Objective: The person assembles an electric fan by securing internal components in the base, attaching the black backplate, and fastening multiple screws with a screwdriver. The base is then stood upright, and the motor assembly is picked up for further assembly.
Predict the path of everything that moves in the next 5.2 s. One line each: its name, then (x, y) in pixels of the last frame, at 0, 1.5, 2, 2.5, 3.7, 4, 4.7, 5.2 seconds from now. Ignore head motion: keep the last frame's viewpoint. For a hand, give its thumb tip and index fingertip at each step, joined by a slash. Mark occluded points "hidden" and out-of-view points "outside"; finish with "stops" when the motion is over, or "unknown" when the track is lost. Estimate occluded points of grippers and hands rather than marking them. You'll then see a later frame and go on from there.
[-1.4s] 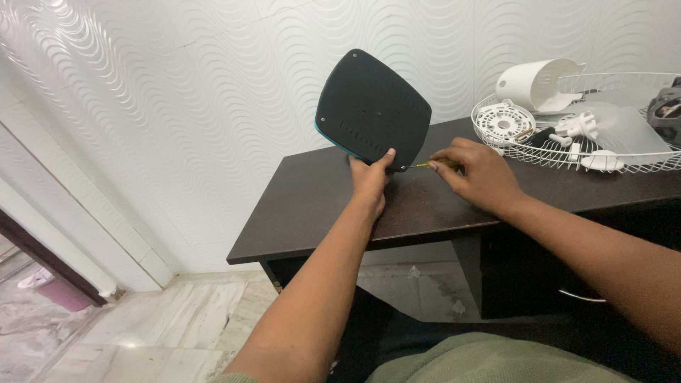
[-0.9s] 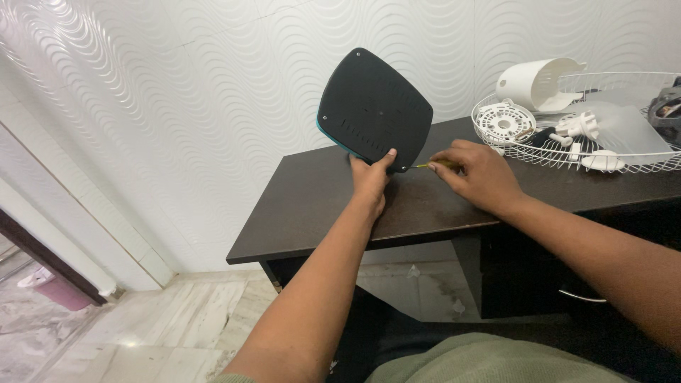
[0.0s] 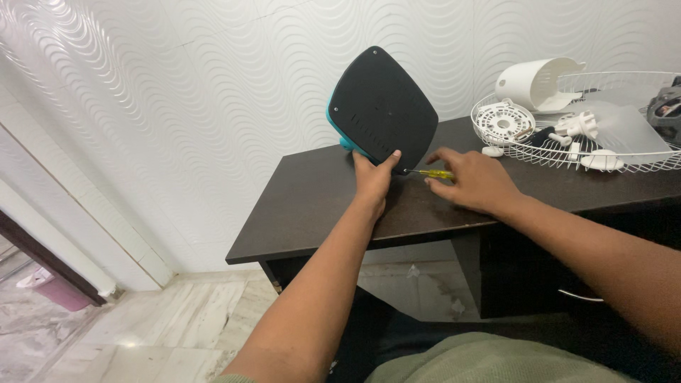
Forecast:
turquoise fan base with black backplate: (382, 109) (386, 110) (387, 110) (387, 112) (392, 111) (395, 112) (398, 114) (391, 115)
left hand: (398, 153)/(365, 142) (400, 155)/(372, 143) (401, 156)/(372, 143) (401, 156)/(372, 144) (405, 157)/(379, 146) stops
right hand: (431, 184)/(434, 162) (427, 177)/(441, 171) (428, 181)/(436, 167) (430, 182)/(438, 170) (428, 179)/(437, 173) stops

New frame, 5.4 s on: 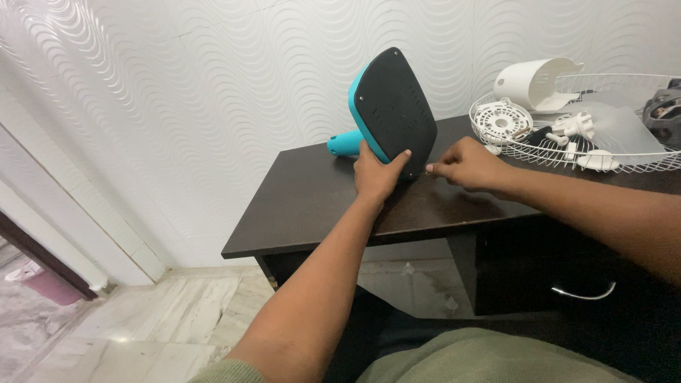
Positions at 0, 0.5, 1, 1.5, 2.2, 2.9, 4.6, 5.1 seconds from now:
turquoise fan base with black backplate: (390, 112) (391, 115) (392, 114) (395, 113) (365, 168) (338, 97) stops
yellow screwdriver: (429, 172) (426, 180) (424, 176) (427, 181) (489, 159) (448, 148) (445, 121) (445, 121)
left hand: (408, 153)/(379, 147) (408, 152)/(379, 146) (407, 153)/(376, 151) (404, 154)/(378, 137) (318, 170)/(330, 157) (427, 151)/(433, 123) (434, 141)/(441, 118) (416, 126)/(401, 109)
right hand: (430, 171)/(441, 178) (436, 188)/(434, 175) (430, 171)/(438, 184) (432, 174)/(437, 192) (486, 168)/(482, 154) (446, 181)/(442, 138) unknown

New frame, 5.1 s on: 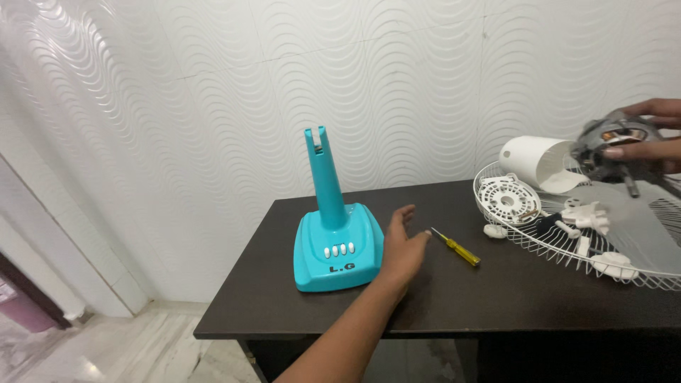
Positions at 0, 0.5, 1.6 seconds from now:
left hand: (425, 234)/(409, 208) (434, 254)/(402, 179) (429, 232)/(392, 194)

